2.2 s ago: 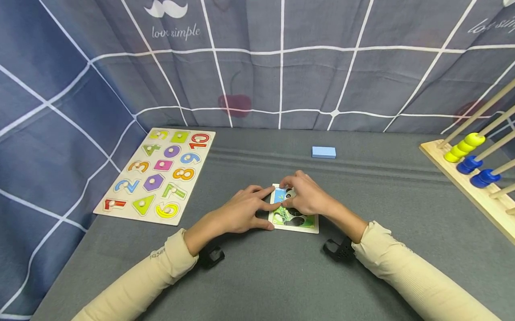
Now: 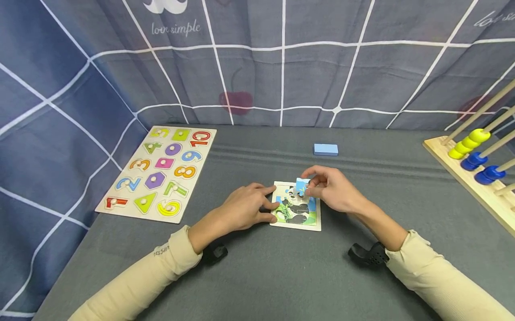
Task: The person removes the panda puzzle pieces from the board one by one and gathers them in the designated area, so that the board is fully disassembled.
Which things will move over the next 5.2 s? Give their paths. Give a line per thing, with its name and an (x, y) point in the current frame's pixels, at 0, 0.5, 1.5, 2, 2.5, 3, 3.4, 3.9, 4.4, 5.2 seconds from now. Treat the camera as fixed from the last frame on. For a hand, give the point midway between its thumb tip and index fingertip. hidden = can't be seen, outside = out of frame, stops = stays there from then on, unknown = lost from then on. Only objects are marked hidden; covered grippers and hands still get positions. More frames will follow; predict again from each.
blue sky corner puzzle piece: (303, 186) (338, 190) stops
right hand: (303, 187) (339, 190) (340, 191) (318, 192) (291, 195) (288, 198) (288, 199) (288, 199) (292, 193) (294, 191)

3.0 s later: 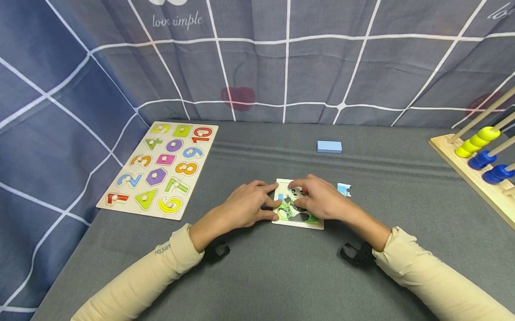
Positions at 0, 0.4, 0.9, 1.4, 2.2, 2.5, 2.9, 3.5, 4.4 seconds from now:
panda face puzzle piece: (296, 191) (297, 191) (298, 191) (298, 190) (299, 189) (298, 189) (302, 189) (325, 192) (362, 190)
right hand: (291, 196) (291, 197) (291, 197) (295, 191) (297, 189) (297, 189) (300, 189) (323, 192) (364, 190)

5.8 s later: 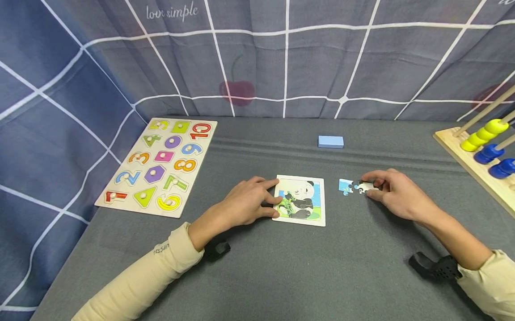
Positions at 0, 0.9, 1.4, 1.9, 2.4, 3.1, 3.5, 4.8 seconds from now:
panda ear and sky corner puzzle piece: (314, 188) (314, 188) (314, 188) (315, 189) (316, 189) (316, 186) (315, 185) (338, 185)
right hand: (365, 187) (318, 198) (308, 197) (309, 197) (308, 197) (312, 186) (311, 188) (336, 184)

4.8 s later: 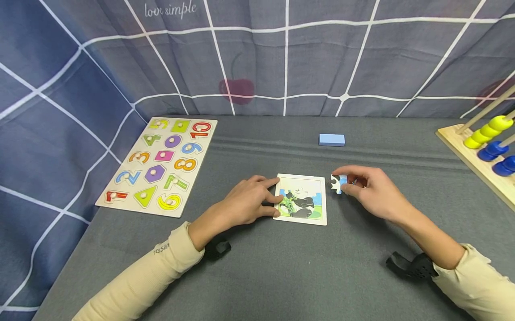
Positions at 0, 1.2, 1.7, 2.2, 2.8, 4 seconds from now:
panda ear and sky corner puzzle piece: (339, 184) (393, 187) (390, 189) (390, 190) hidden (389, 190)
right hand: (337, 183) (391, 187) (388, 190) (389, 186) (360, 191) (290, 199)

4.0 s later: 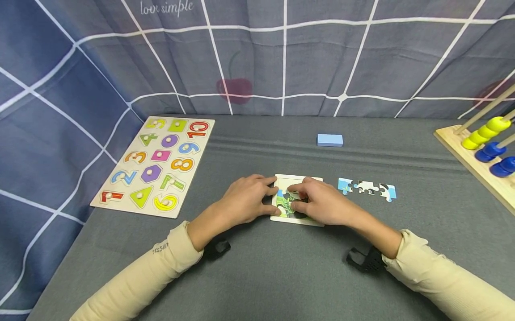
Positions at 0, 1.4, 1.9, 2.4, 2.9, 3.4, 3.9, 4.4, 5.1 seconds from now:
bamboo and sky edge puzzle piece: (283, 197) (284, 196) (284, 196) (284, 195) (283, 196) (282, 197) (302, 197) (336, 199) (345, 202)
left hand: (278, 203) (278, 198) (276, 201) (274, 215) (273, 218) (273, 217) (273, 216) (274, 215) (276, 212)
right hand: (287, 200) (286, 199) (286, 199) (287, 198) (286, 198) (287, 197) (309, 198) (342, 200) (350, 203)

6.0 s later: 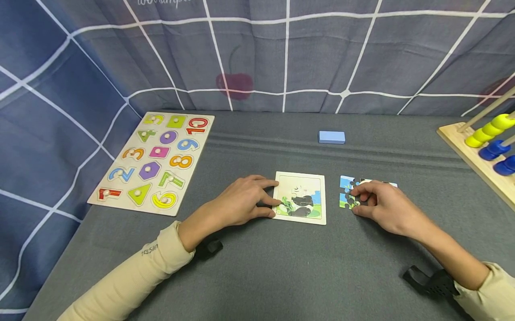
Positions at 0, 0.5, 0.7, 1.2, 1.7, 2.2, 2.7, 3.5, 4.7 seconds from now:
panda chest center puzzle piece: (300, 197) (300, 197) (300, 197) (300, 197) (300, 197) (301, 194) (300, 194) (299, 195) (316, 198)
right hand: (352, 205) (353, 205) (352, 203) (311, 196) (295, 197) (296, 198) (296, 198) (298, 194) (316, 199)

